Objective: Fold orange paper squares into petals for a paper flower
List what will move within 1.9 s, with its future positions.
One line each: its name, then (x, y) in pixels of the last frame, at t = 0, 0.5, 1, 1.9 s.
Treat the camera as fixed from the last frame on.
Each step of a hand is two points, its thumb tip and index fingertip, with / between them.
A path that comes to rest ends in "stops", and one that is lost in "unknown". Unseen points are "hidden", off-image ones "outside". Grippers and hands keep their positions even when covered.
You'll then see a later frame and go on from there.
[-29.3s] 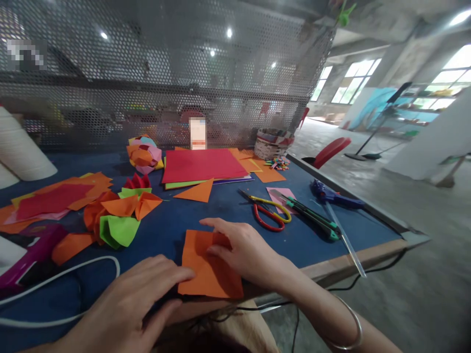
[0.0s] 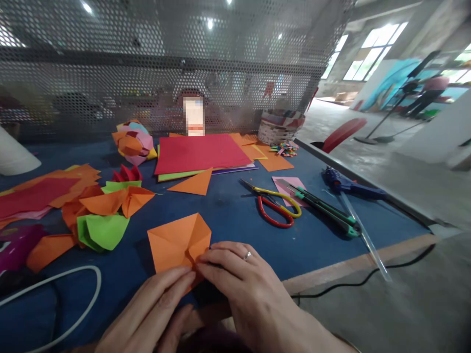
left hand: (176, 305)/(192, 278) (156, 288)/(175, 280) (168, 274)/(170, 287) (181, 259)/(176, 263)
right hand: (220, 280)/(191, 266) (218, 285)/(192, 270) (208, 312)/(188, 291) (204, 294)/(188, 295)

